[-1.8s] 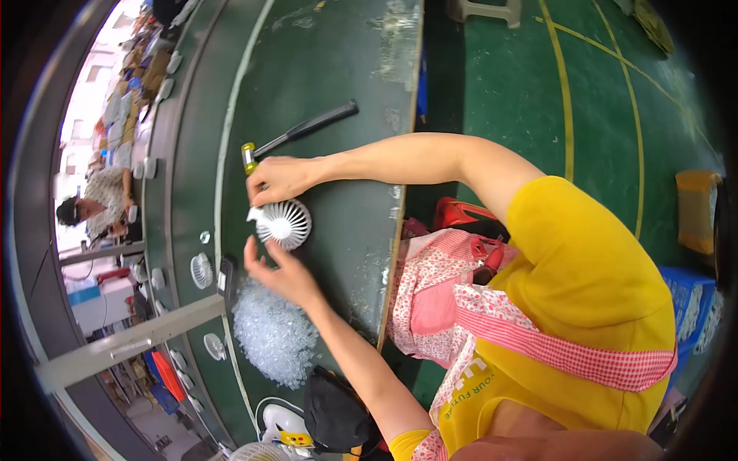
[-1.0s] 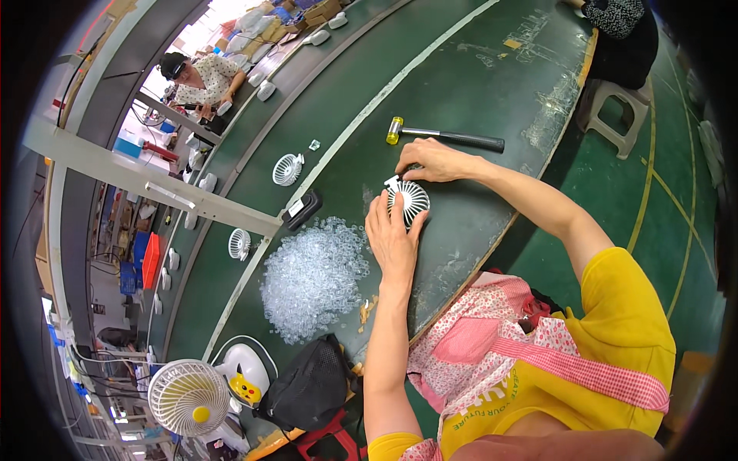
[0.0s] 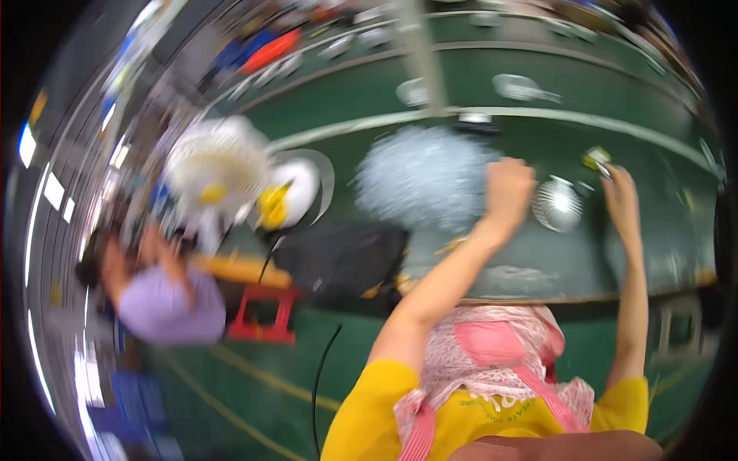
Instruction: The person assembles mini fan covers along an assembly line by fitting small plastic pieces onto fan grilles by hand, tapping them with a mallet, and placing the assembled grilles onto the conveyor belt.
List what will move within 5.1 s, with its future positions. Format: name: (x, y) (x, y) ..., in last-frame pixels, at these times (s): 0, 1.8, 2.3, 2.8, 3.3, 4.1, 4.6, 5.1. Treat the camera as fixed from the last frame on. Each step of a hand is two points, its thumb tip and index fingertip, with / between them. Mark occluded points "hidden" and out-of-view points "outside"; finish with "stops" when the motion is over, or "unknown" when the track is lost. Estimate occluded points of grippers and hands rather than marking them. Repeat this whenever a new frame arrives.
yellow-headed mallet with black handle: (605, 173) hidden hidden hidden (624, 204) stops
white round fan grille: (557, 205) (552, 194) (563, 202) (572, 198) (558, 205) (567, 181) (570, 90) (570, 90)
white round fan grille: (414, 92) (414, 92) (414, 92) (414, 92) (414, 92) (414, 92) (414, 92) (576, 88)
left hand: (529, 184)/(524, 178) (547, 158)/(544, 158) (562, 158)/(555, 156) (559, 164)/(556, 163) (530, 172)/(534, 170) (523, 163)/(527, 158) (542, 188)/(544, 184) (549, 190)/(550, 188)

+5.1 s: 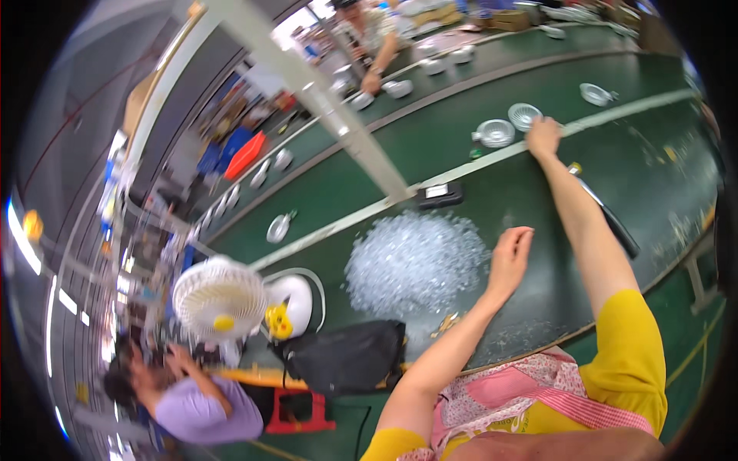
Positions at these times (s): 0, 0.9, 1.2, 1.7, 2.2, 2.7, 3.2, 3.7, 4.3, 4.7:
yellow-headed mallet with black handle: (604, 211) (604, 211) (604, 211) (604, 211) (604, 211) (604, 211) (604, 211) (607, 213) (575, 228) (601, 202)
white round fan grille: (525, 116) (516, 214) (503, 237) (503, 242) (498, 226) (515, 226) (536, 244) stops
left hand: (527, 234)/(529, 230) (527, 236)/(529, 215) (531, 242)/(528, 226) (525, 242)/(524, 235) (513, 238)/(514, 229) (523, 241)/(518, 239) (529, 237)/(516, 219) (537, 257)/(532, 235) (541, 259)/(535, 236) (484, 239)/(481, 233)
right hand: (533, 127)/(537, 123) (545, 213)/(546, 198) (537, 235)/(531, 207) (537, 238)/(535, 236) (527, 239)/(528, 235) (536, 235)/(528, 234) (538, 212)/(537, 214) (581, 200)/(583, 181) (564, 228)/(561, 218) (553, 204)/(549, 194)

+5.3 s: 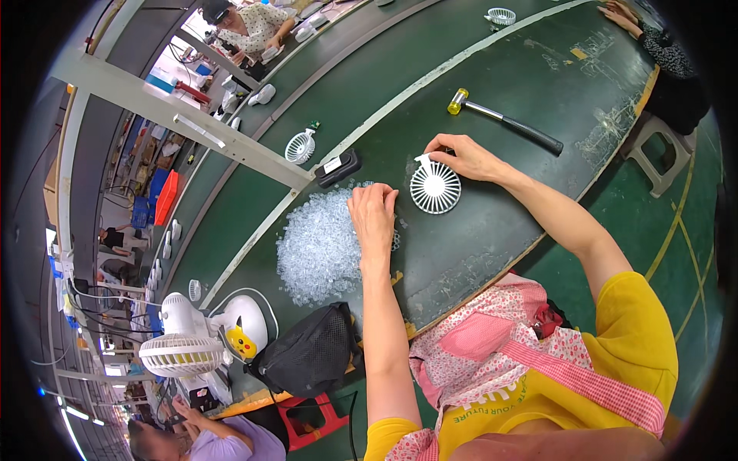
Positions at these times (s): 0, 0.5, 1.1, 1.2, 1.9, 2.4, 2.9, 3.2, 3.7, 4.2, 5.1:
white round fan grille: (435, 187) (427, 196) (426, 202) (431, 196) (478, 176) (470, 187) (474, 193) (472, 196) (469, 201) (468, 198) (440, 203)
left hand: (396, 195)/(390, 194) (381, 182)/(374, 181) (397, 174)/(397, 164) (407, 173)/(405, 163) (443, 168)/(444, 167) (442, 169)/(436, 167) (447, 175)/(439, 174) (447, 176)/(439, 175) (448, 177)/(441, 175) (445, 173)/(439, 172) (425, 165)/(426, 165)
right hand: (431, 156)/(429, 154) (424, 165)/(421, 162) (424, 169)/(421, 163) (428, 163)/(425, 157) (453, 146)/(444, 157) (451, 150)/(441, 154) (452, 158)/(450, 162) (452, 159)/(448, 164) (452, 162)/(449, 168) (450, 158)/(451, 161) (450, 148)/(450, 147)

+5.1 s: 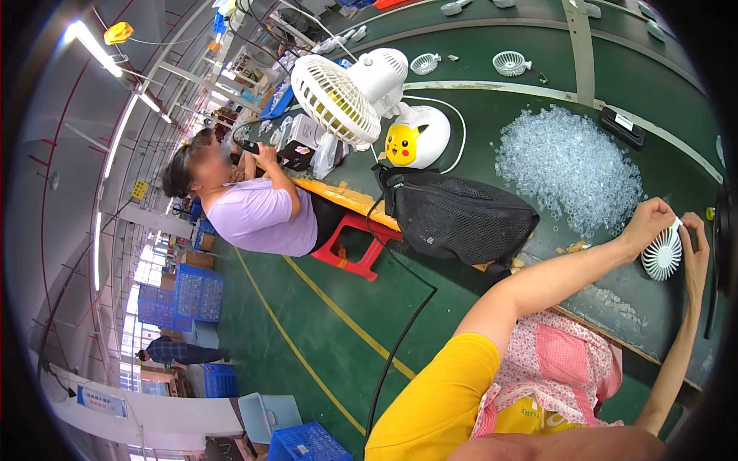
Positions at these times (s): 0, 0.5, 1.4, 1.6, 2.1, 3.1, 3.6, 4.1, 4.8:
white round fan grille: (661, 252) (660, 249) (648, 247) (626, 239) (628, 237) hidden hidden hidden hidden
white round fan grille: (510, 63) (510, 63) (510, 63) (510, 63) (510, 63) (616, 84) (687, 156) (694, 206) (670, 205)
left hand: (671, 216)/(670, 216) (669, 213)/(666, 213) (666, 212)/(665, 213) (653, 204)/(654, 205) (657, 204)/(659, 207) (673, 254)/(676, 251) (672, 237)/(676, 232) (662, 244)/(676, 222) (655, 230)/(668, 224)
right hand: (684, 228)/(684, 227) (684, 227)/(685, 228) (685, 229)/(685, 227) (673, 224)/(675, 222) (673, 221)/(673, 218) (626, 103)/(620, 93) (686, 176)/(688, 170) (677, 245)/(691, 215) (663, 239)/(675, 220)

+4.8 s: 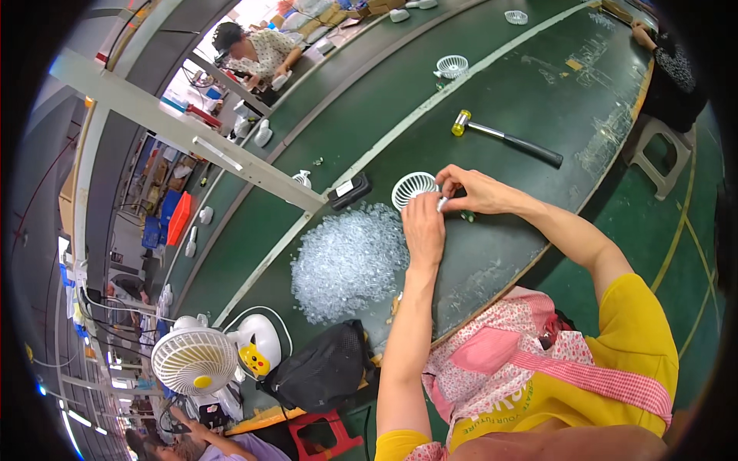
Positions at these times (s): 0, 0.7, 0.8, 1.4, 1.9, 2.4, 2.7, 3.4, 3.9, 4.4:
white round fan grille: (416, 192) (406, 199) (408, 196) (433, 199) (455, 219) (448, 197) stops
left hand: (438, 210)/(438, 195) (430, 204)/(428, 197) (432, 204)/(430, 198) (460, 192)/(448, 194) (453, 181)/(447, 181) (482, 203)/(463, 191) stops
right hand: (445, 209)/(441, 184) (445, 201)/(442, 196) (446, 197)/(439, 191) (468, 171)/(467, 176) (465, 163)/(461, 163) (472, 157)/(468, 155) stops

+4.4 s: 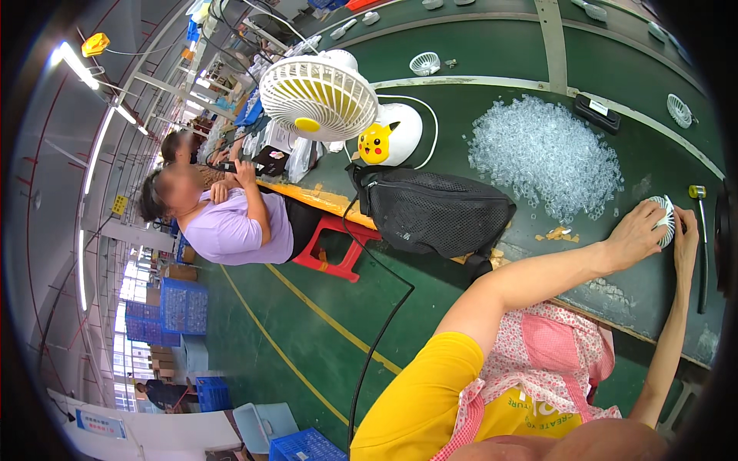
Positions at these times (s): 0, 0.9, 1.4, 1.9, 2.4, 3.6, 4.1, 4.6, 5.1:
yellow-headed mallet with black handle: (703, 244) (709, 237) (699, 224) (702, 253) stops
white round fan grille: (660, 221) (655, 222) (655, 220) (654, 216) (653, 219) (635, 225) (643, 225) (644, 235) (639, 231)
left hand: (656, 251)/(660, 231) (647, 246)/(657, 227) (644, 220)/(649, 208) (622, 177)/(620, 173) (626, 182)/(629, 178) (637, 180)/(639, 171) (642, 191)/(644, 179) (643, 197)/(646, 188) (640, 194)/(641, 188)
right hand: (677, 214)/(675, 210) (704, 238)/(707, 227) (702, 231)/(705, 216) (673, 200)/(672, 200) (672, 204)/(671, 203) (655, 207)/(655, 197) (661, 202)/(660, 195) (663, 208)/(663, 200) (661, 211)/(661, 207)

